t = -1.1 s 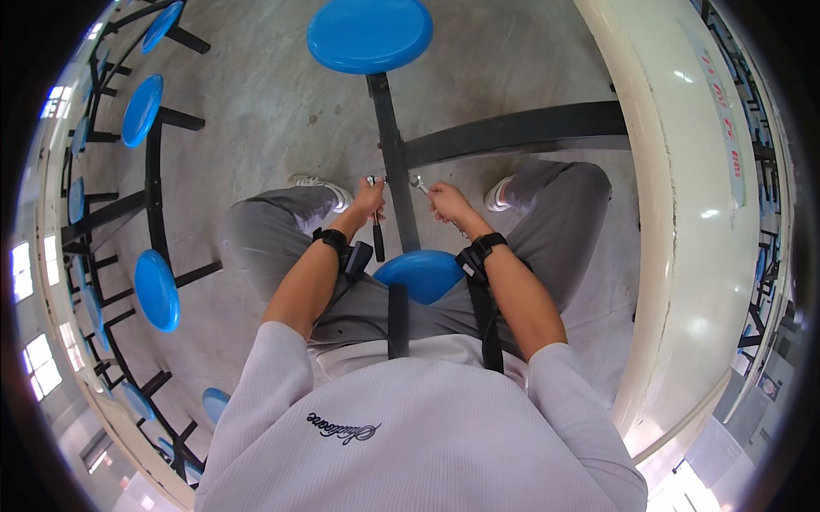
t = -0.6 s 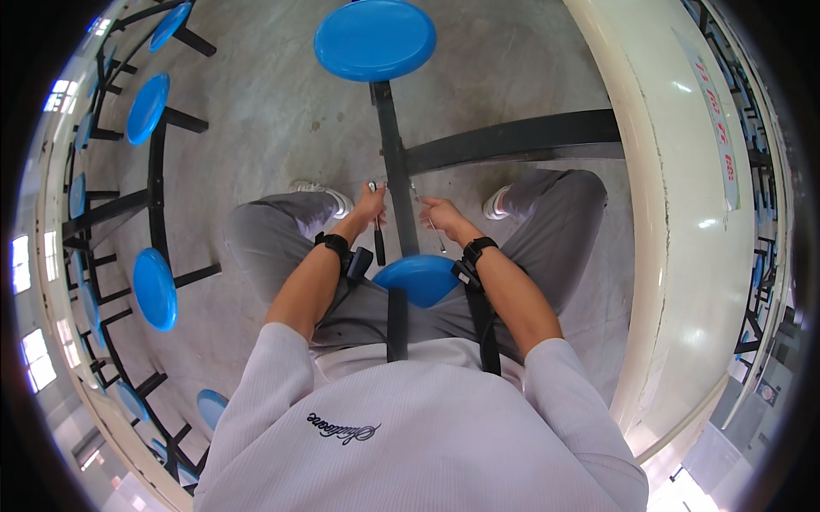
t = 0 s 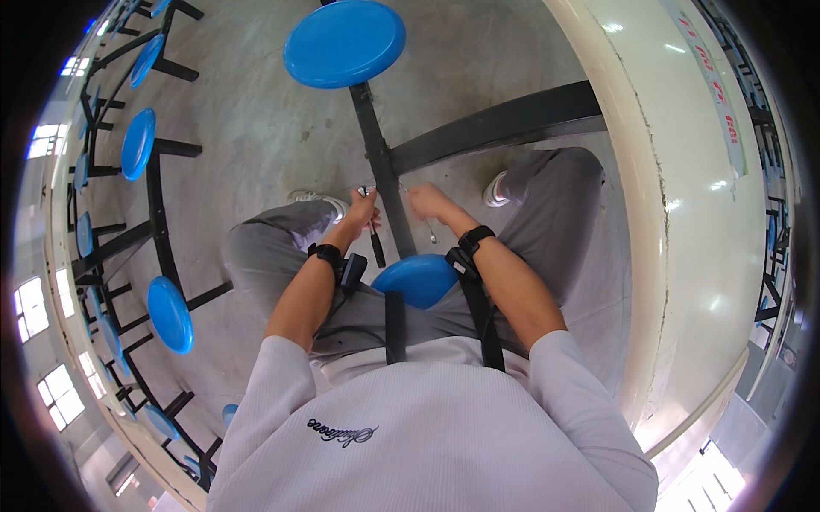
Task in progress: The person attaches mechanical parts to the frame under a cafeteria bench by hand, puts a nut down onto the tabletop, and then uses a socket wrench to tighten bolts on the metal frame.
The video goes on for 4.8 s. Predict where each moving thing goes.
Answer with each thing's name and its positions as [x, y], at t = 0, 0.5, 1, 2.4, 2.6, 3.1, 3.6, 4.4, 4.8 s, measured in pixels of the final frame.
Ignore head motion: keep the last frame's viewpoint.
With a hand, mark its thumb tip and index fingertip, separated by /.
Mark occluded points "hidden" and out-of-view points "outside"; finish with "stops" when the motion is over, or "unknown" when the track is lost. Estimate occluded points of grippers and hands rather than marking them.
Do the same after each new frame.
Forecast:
silver combination wrench: [422, 214] [429, 204] [431, 209] [411, 199] [406, 207] [422, 207] [416, 212] [411, 206] [425, 210]
right hand: [407, 195]/[405, 201] [417, 194]/[417, 200] [420, 208]/[413, 198] [399, 187]/[397, 199] [397, 200]/[399, 212] [411, 199]/[404, 200] [408, 200]/[401, 192] [399, 202]/[406, 209] [409, 187]/[407, 199]

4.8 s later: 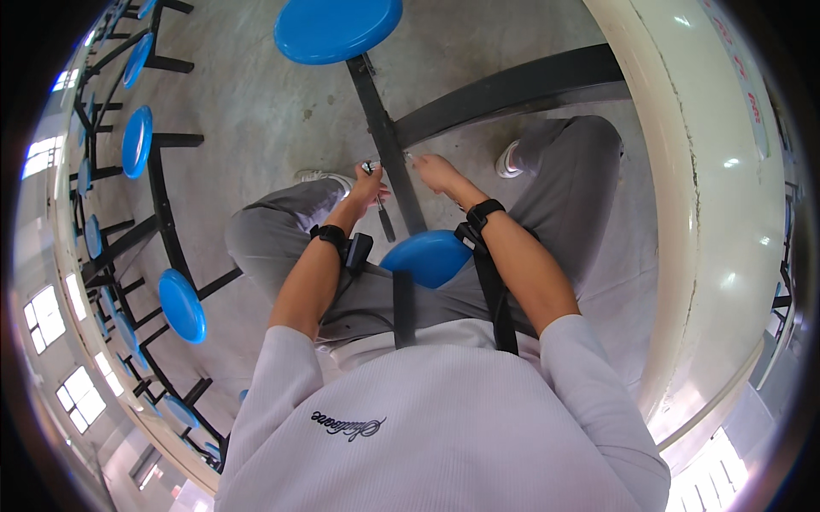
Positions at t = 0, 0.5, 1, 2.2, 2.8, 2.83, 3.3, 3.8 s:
silver combination wrench: [434, 183] [435, 189] [432, 191] [415, 173] [440, 188] [440, 187] [425, 196] [424, 198]

